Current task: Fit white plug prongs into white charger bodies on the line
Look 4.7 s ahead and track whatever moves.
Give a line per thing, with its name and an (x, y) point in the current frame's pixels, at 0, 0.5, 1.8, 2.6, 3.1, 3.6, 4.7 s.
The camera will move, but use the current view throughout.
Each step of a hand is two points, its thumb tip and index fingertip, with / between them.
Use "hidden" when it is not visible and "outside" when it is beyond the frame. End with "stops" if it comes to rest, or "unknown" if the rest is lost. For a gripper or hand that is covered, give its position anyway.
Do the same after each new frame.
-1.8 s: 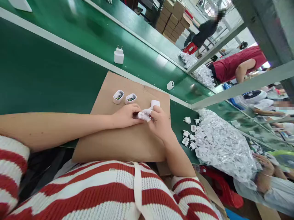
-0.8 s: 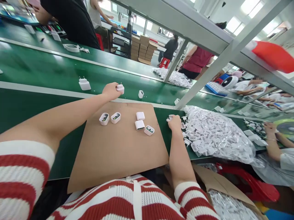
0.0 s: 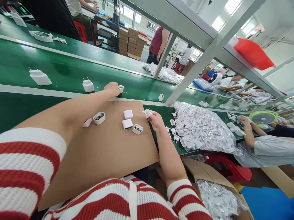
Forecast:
white charger body: (121, 89) (118, 133) (111, 135) (117, 139) (114, 103) hidden (38, 77)
white plug prong cap: (147, 113) (131, 121) (116, 132) (120, 133) (116, 100) hidden (32, 70)
white charger body: (161, 97) (161, 97) (161, 97) (161, 97) (161, 97) (161, 97) (119, 121)
white plug prong cap: hidden hidden hidden (165, 130) (151, 117) (150, 118) (146, 116)
left hand: (124, 93)/(119, 91) (118, 139)/(120, 135) (120, 139)/(121, 138) (121, 138)/(121, 132) (117, 107)/(117, 102) unknown
right hand: (145, 110)/(146, 112) (132, 121)/(131, 119) (126, 134)/(122, 137) (166, 130)/(167, 127) (152, 118)/(150, 115) (153, 120)/(149, 118) (143, 116)/(141, 114)

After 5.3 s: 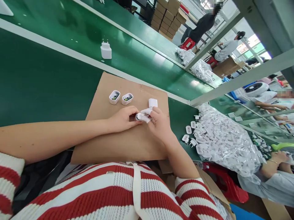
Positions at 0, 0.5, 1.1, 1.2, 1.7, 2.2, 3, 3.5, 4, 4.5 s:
white charger body: (140, 117) (140, 116) (135, 112) (134, 111) (137, 71) (124, 60) (101, 52) stops
white plug prong cap: (144, 115) (143, 113) (134, 107) (133, 107) (135, 67) (123, 57) (99, 46) stops
white charger body: hidden hidden (209, 97) (209, 97) (209, 97) (209, 97) (200, 88) (177, 118) (153, 119) (150, 119)
white plug prong cap: hidden hidden hidden hidden (184, 119) (175, 104) (176, 103) (185, 104) (169, 118) (152, 118)
left hand: (143, 121)/(141, 118) (143, 122)/(140, 119) (144, 122)/(141, 116) (144, 122)/(142, 114) (147, 79)/(145, 72) (146, 67)/(142, 51) (181, 89)/(180, 83) (161, 119)/(159, 112) (152, 123)/(150, 117) (150, 123)/(149, 120)
right hand: (147, 117)/(142, 116) (149, 119)/(144, 123) (147, 118)/(143, 112) (153, 120)/(153, 109) (183, 120)/(182, 116) (172, 105)/(171, 102) (172, 106)/(170, 101) (181, 105)/(178, 101) (163, 116)/(162, 114) (153, 120)/(149, 117)

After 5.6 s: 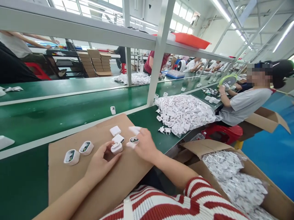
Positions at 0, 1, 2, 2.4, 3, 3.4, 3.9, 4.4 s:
white charger body: (117, 149) (123, 148) (55, 123) stops
white plug prong cap: (116, 145) (122, 144) (50, 119) stops
white charger body: (113, 110) (113, 110) (87, 118) (116, 150) (116, 154) (118, 154) (116, 151) (114, 150)
white plug prong cap: hidden (138, 127) (137, 122) (136, 127) (127, 145) (127, 146) (119, 146) (114, 146)
left hand: (119, 153)/(114, 144) (117, 154)/(116, 146) (95, 116)/(88, 120) (119, 150)/(121, 144) (117, 158)/(115, 158) (117, 158)/(115, 159) (117, 156)/(115, 155) (117, 156)/(114, 147)
right hand: (131, 142)/(131, 131) (136, 129)/(133, 127) (134, 121)/(134, 120) (130, 130)/(128, 127) (119, 152)/(112, 155) (121, 152)/(116, 158) (120, 151)/(119, 153) (142, 131)/(143, 124)

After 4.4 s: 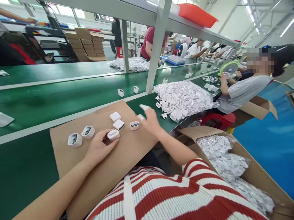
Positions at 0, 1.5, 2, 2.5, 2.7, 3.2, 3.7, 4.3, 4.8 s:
white charger body: (113, 136) (110, 122) (74, 104) (59, 109) stops
white plug prong cap: (113, 133) (110, 119) (72, 101) (54, 104) stops
white charger body: (121, 92) (121, 92) (121, 92) (89, 98) (95, 106) (105, 143) (100, 147) (92, 149) (90, 150)
white plug prong cap: hidden hidden (132, 107) (133, 112) (131, 110) (114, 129) (91, 145) (95, 145) (92, 147)
left hand: (117, 139)/(114, 132) (105, 123)/(103, 119) (81, 105)/(69, 100) (95, 103)/(91, 96) (98, 113)/(98, 103) (116, 144)/(115, 134) (116, 143)/(112, 144) stops
right hand: (141, 117)/(141, 110) (151, 103)/(151, 100) (136, 108)/(135, 103) (131, 115)/(132, 110) (130, 112)/(131, 107) (125, 126)/(126, 129) (121, 133)/(123, 136) (120, 135)/(116, 139) (120, 136)/(119, 141)

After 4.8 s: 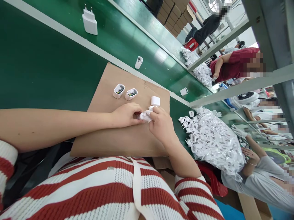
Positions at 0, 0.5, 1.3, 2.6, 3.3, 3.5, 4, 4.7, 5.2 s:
white charger body: (143, 116) (153, 110) (80, 14) stops
white plug prong cap: (146, 114) (155, 107) (115, 31) stops
white charger body: (139, 62) (139, 62) hidden (142, 117) (143, 117) (143, 117) (142, 118) (142, 119) (142, 115)
white plug prong cap: hidden hidden (174, 113) (178, 106) (165, 127) (157, 125) (145, 119) (146, 118) (143, 113)
left hand: (146, 121)/(139, 118) (152, 113)/(145, 107) unknown
right hand: (153, 119)/(149, 122) (174, 113)/(174, 107) (178, 117)/(177, 112) (180, 109)/(182, 102) (165, 127)/(166, 121) (153, 125)/(159, 121) (144, 119)/(143, 114) (144, 119)/(142, 116) (143, 119)/(144, 110)

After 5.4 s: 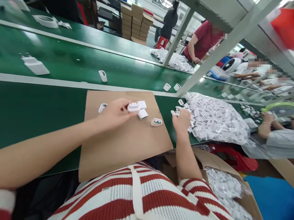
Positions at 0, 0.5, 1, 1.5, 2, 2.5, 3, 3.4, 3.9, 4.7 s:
white charger body: (134, 108) (121, 77) (77, 76) stops
white plug prong cap: (134, 105) (121, 74) (73, 70) stops
white charger body: (103, 76) (103, 76) (99, 60) (132, 123) (130, 123) (129, 123) (133, 123) (131, 100) (113, 76) (99, 77)
white plug prong cap: hidden (174, 113) (170, 111) (137, 119) (129, 121) (128, 120) (134, 121) (131, 96) (111, 71) (97, 72)
white charger body: (167, 87) (167, 87) (167, 87) (167, 87) (167, 87) (167, 87) (167, 87) (167, 87) (167, 87) (132, 121)
white plug prong cap: hidden hidden hidden hidden hidden hidden hidden hidden (173, 108) (164, 107)
left hand: (136, 112)/(133, 108) (126, 77)/(116, 81) (108, 62)/(96, 60) (136, 129)/(136, 118) (135, 127)/(134, 125) (135, 127)/(133, 126) (137, 127)/(134, 124) (132, 104)/(129, 99) (125, 79)/(113, 68) (134, 124)/(135, 121)
right hand: (172, 113)/(174, 110) (172, 114)/(172, 112) (166, 112)/(166, 108) (144, 120)/(142, 116) (141, 123)/(133, 121) (141, 124)/(137, 127) (141, 124)/(138, 126) (171, 104)/(168, 100) (174, 109)/(174, 105) (166, 104)/(163, 103)

